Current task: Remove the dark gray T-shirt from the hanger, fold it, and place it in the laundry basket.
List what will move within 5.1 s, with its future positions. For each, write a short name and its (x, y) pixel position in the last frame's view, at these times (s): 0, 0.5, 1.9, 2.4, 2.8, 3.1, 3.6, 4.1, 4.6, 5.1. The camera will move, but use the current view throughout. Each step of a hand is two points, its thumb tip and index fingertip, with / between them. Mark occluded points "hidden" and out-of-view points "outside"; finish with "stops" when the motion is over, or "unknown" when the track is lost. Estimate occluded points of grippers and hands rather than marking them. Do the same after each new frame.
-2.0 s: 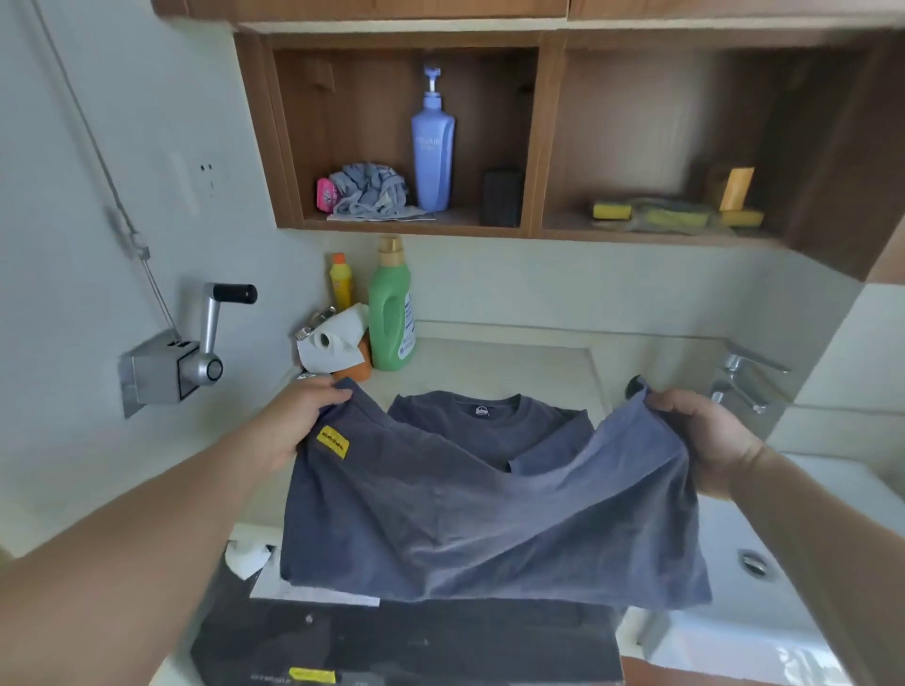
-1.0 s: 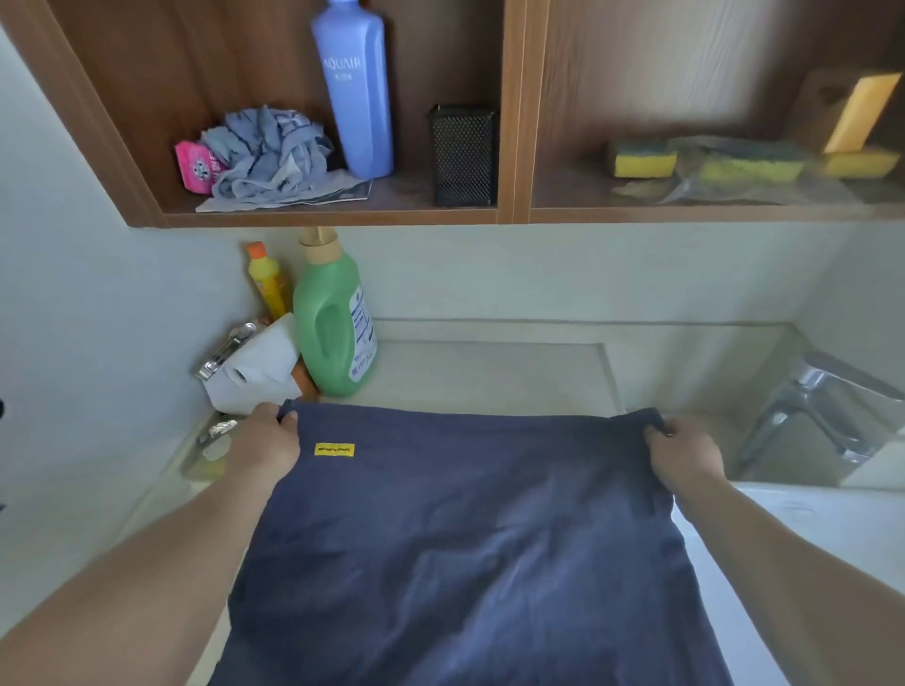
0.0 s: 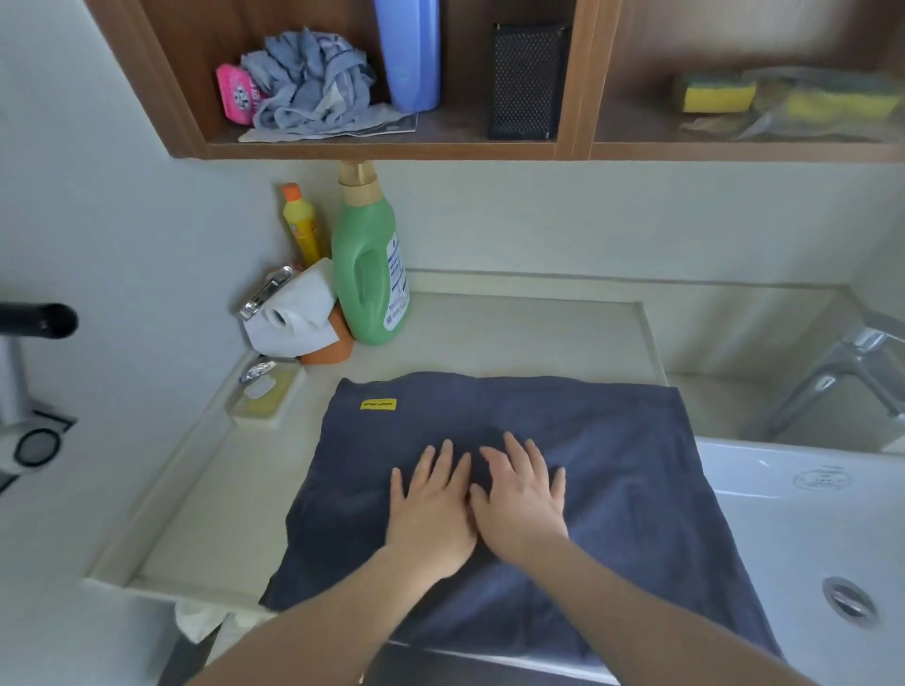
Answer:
dark gray T-shirt: (523, 502) (523, 502) (514, 517) (504, 510) (502, 510) (502, 510) (503, 506) (504, 494) (504, 494) (498, 562)
left hand: (478, 500)/(468, 448) (307, 523)/(280, 525) (303, 584)/(272, 551) (281, 545)/(265, 536) (529, 585)/(517, 523) (611, 634)/(583, 555) (614, 636)/(584, 558) (479, 681)/(481, 586) (314, 630)/(354, 562) (296, 612)/(307, 629)
right hand: (482, 477)/(487, 442) (466, 500)/(470, 461) (390, 511)/(390, 478) (542, 534)/(569, 495) (618, 568)/(627, 525) (740, 637)/(747, 608) (762, 668)/(773, 665) outside/(606, 594) (643, 667)/(600, 576) outside

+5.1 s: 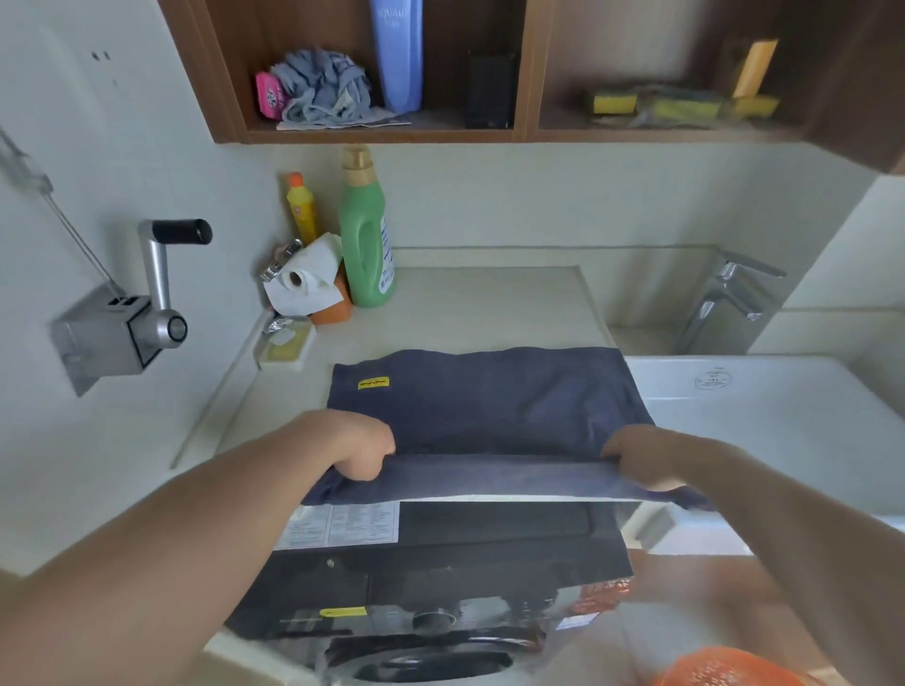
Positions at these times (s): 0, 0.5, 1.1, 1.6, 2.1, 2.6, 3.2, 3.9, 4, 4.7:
dark gray T-shirt: (495, 431) (511, 433) (514, 432) (505, 428) (505, 428) (505, 428) (505, 428) (493, 424) (488, 422) (438, 422)
left hand: (359, 457)/(365, 473) (377, 370)/(385, 377) (374, 384)/(383, 374) (473, 415)/(457, 382) (468, 411)/(450, 377) (516, 398)/(496, 364) (593, 421)/(576, 385) (579, 453)/(559, 409) (562, 447)/(545, 418) (428, 387)/(447, 407)
right hand: (637, 464)/(614, 482) (625, 371)/(621, 384) (598, 377)/(587, 373) (506, 413)/(507, 388) (503, 411)/(507, 385) (601, 399)/(607, 380) (612, 396)/(631, 372) (632, 405)/(651, 407) (620, 389)/(638, 390) (459, 407)/(429, 399)

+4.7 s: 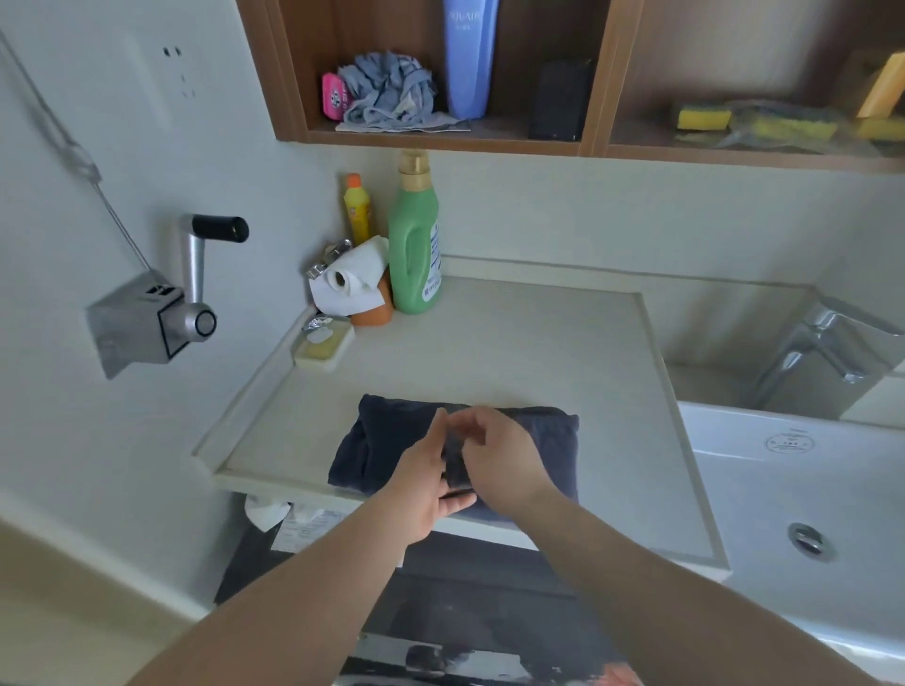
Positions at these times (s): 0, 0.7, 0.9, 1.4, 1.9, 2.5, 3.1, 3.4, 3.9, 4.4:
dark gray T-shirt: (455, 453) (466, 450) (469, 453) (460, 450) (460, 450) (458, 446) (470, 434) (511, 425) (526, 432) (539, 454)
left hand: (450, 414)/(468, 437) (470, 450)/(460, 448) (465, 446)/(447, 410) (469, 473)/(482, 420) (407, 459)/(387, 414) (384, 464)/(368, 480) (404, 433)/(393, 434) (465, 432)/(460, 434) (517, 439)/(533, 400) (533, 448)/(547, 444)
right hand: (478, 442)/(447, 428) (507, 473)/(523, 436) (506, 474)/(523, 434) (503, 462)/(514, 415) (497, 462)/(488, 413) (447, 464)/(453, 426) (453, 455)/(468, 410) (445, 479)/(463, 419) (521, 433)/(513, 440) (557, 436)/(575, 410)

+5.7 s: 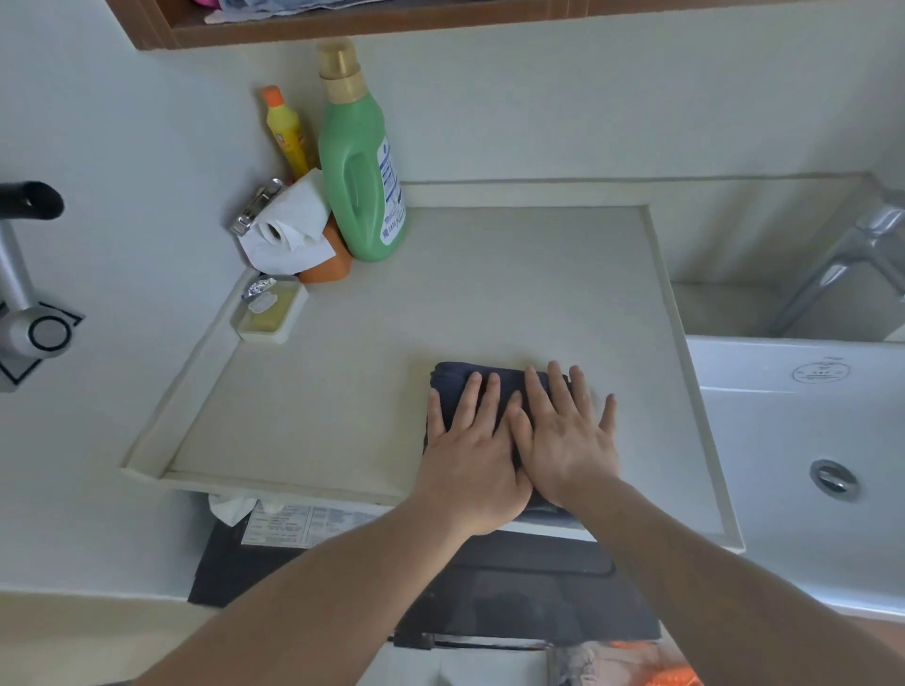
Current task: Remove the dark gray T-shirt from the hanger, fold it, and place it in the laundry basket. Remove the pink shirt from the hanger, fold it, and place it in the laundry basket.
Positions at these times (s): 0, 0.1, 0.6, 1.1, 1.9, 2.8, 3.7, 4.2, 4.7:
dark gray T-shirt: (502, 431) (502, 431) (499, 435) (493, 444) outside outside outside stops
left hand: (526, 452)/(514, 391) (525, 453)/(512, 394) (469, 437)/(419, 419) (497, 467)/(472, 437) outside outside outside outside outside
right hand: (521, 404)/(533, 367) (520, 404)/(532, 367) (516, 411)/(535, 366) (511, 424)/(558, 370) outside outside outside outside outside

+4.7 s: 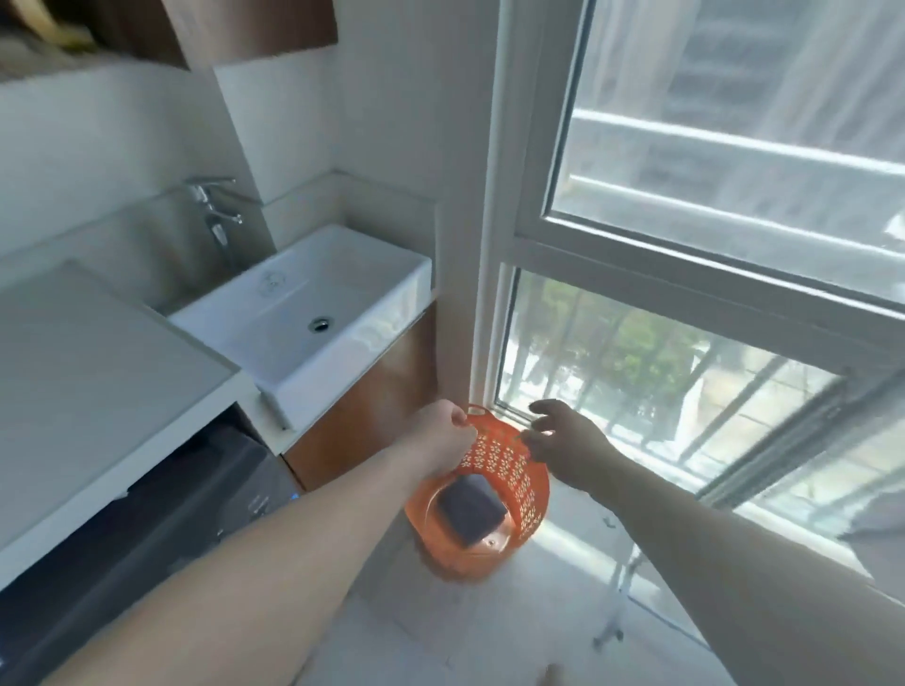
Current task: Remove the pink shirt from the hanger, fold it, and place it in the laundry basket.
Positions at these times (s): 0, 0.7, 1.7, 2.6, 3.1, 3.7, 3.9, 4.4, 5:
left hand: (473, 428)/(467, 419) outside outside outside outside outside outside outside outside
right hand: (518, 434)/(529, 410) outside unknown

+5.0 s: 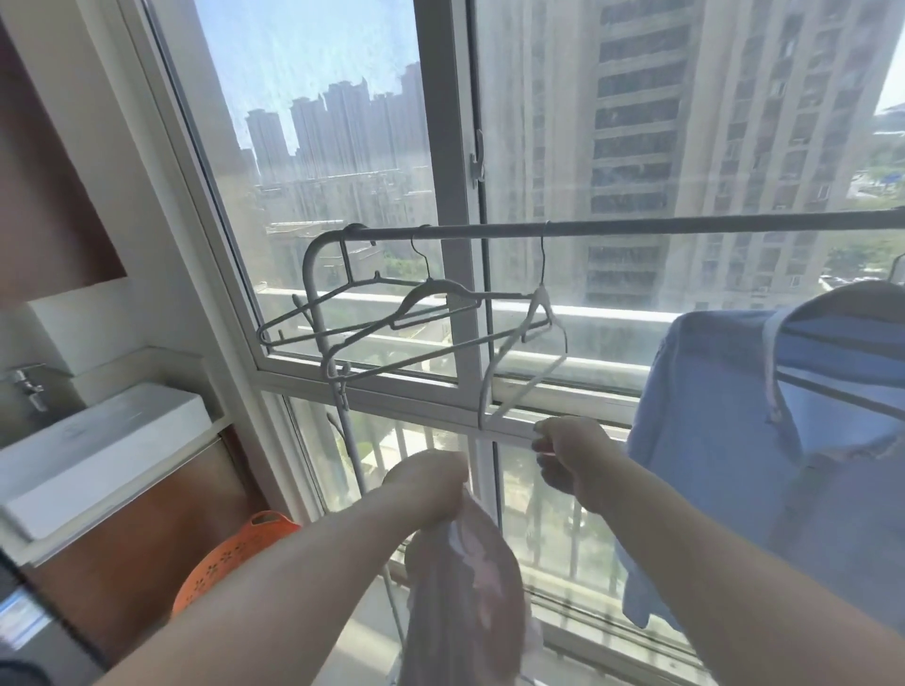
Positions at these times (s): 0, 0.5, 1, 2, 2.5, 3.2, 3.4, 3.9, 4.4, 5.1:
pink shirt: (467, 594) (360, 658) (132, 617) outside outside outside outside outside outside outside
left hand: (447, 484)/(456, 476) (315, 476)/(323, 489) outside/(16, 490) outside outside outside outside outside outside outside
right hand: (539, 433)/(531, 434) (394, 557)/(402, 514) (179, 545)/(203, 547) outside outside outside outside outside outside outside

